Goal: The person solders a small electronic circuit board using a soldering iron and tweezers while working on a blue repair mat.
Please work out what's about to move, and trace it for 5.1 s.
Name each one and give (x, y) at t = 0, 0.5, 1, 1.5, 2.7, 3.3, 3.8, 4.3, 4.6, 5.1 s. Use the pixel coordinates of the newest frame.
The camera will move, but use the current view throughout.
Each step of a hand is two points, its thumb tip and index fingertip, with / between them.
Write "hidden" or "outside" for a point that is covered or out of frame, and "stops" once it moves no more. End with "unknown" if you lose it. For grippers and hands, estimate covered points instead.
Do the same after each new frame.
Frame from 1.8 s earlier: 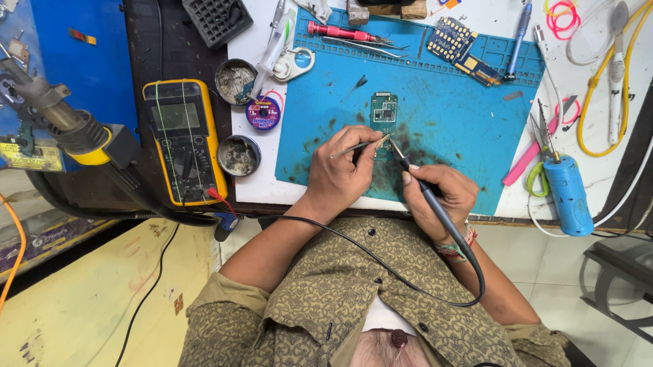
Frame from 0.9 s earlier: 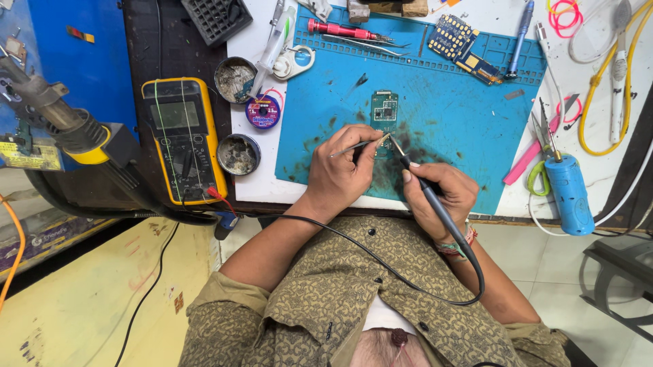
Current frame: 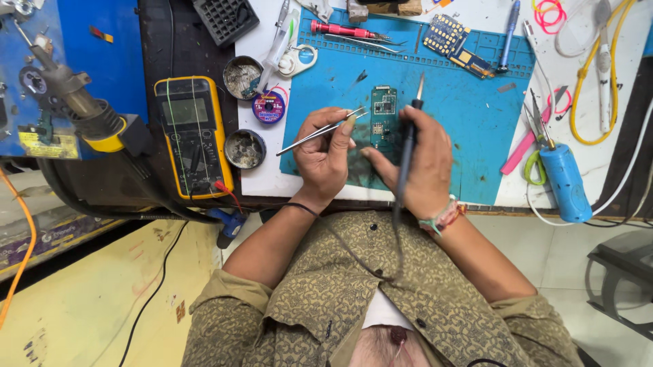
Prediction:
soldering iron with grey handle: (407, 151) (436, 159) (423, 165) (385, 171) (408, 180) (456, 193) (430, 186) (424, 184) (418, 180) (433, 176)
metal tweezers: (320, 131) (322, 135) (365, 106) (274, 152) (356, 176) (327, 167) (338, 138) (339, 140) (334, 138) (333, 130)
small green circuit board: (383, 120) (393, 129) (392, 140) (393, 131) (381, 145) (377, 132) stops
left hand: (348, 127)/(342, 116) (346, 126)/(350, 121) (375, 120)/(372, 118) (280, 144)/(286, 112) (369, 176)/(373, 161) (342, 157)/(340, 132) (355, 133)/(358, 124) (361, 133)/(361, 127) (359, 128)/(358, 122) (355, 126)/(353, 122)
right hand: (373, 152)/(406, 115) (425, 145)/(435, 122) (411, 151)/(422, 124) (368, 158)/(374, 135) (398, 151)/(402, 138) (446, 168)/(441, 139) (404, 153)/(412, 145) (398, 156)/(407, 150) (394, 154)/(402, 148) (411, 144)/(419, 140)

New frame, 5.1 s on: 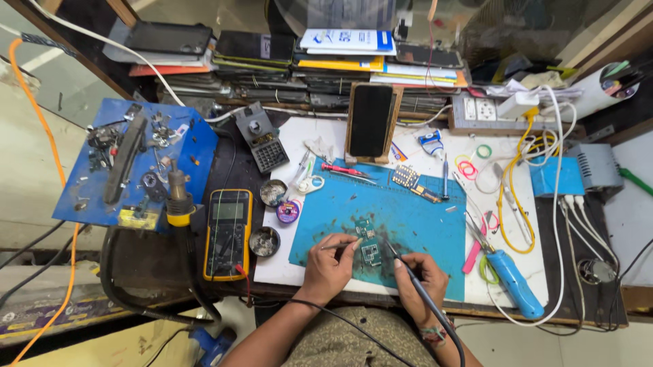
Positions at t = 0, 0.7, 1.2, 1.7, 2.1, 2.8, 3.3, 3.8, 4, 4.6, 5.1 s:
metal tweezers: (340, 245) (345, 240) (347, 249) (348, 250) (347, 256) stops
left hand: (357, 242)/(355, 239) (359, 240)/(358, 237) (359, 246)/(359, 243) (364, 246)/(365, 242) (362, 253)/(361, 249) stops
right hand: (399, 261)/(405, 258) (406, 267)/(411, 264) (406, 273)/(411, 269) (394, 266)/(401, 263) (389, 271)/(396, 269) stops

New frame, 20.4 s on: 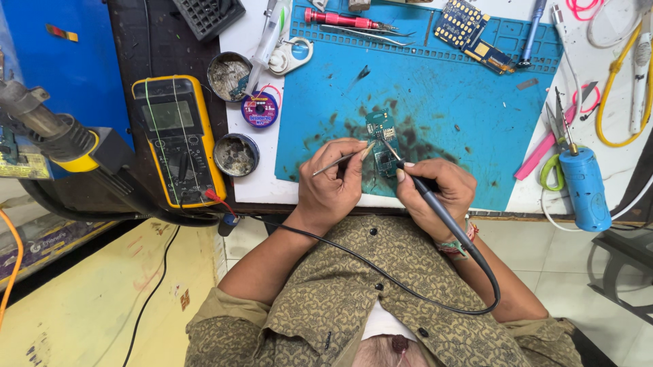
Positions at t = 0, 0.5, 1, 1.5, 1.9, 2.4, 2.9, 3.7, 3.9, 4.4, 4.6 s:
soldering iron with grey handle: (434, 203) (433, 203) (433, 204) (434, 205) (436, 206) (437, 195) (440, 192) (417, 182) (408, 181) (447, 193) (444, 190)
metal tweezers: (343, 158) (343, 158) (343, 158) (343, 159) (342, 160) (330, 160) (323, 161) (339, 152) (313, 150) (336, 171) (342, 162)
small green circuit board: (384, 144) (384, 144) (384, 144) (384, 144) (384, 144) (385, 148) (388, 154) (388, 162) (386, 154) (379, 134) (379, 134)
left hand: (362, 152)/(360, 145) (362, 151)/(360, 146) (363, 152)/(360, 146) (362, 152)/(359, 146) (362, 153)/(359, 147) (352, 155)/(350, 145) (345, 157)/(340, 147) (354, 154)/(358, 158) (337, 148)/(345, 138) (357, 157)/(357, 131) (367, 156)/(368, 140)
right hand: (401, 172)/(409, 168) (400, 173)/(408, 168) (401, 173)/(409, 168) (401, 173)/(408, 168) (405, 174)/(412, 169) (391, 172)/(418, 148) (416, 169)/(440, 146) (392, 171)/(411, 134) (375, 185)/(404, 139) (426, 165)/(429, 141) (425, 162)/(433, 153)

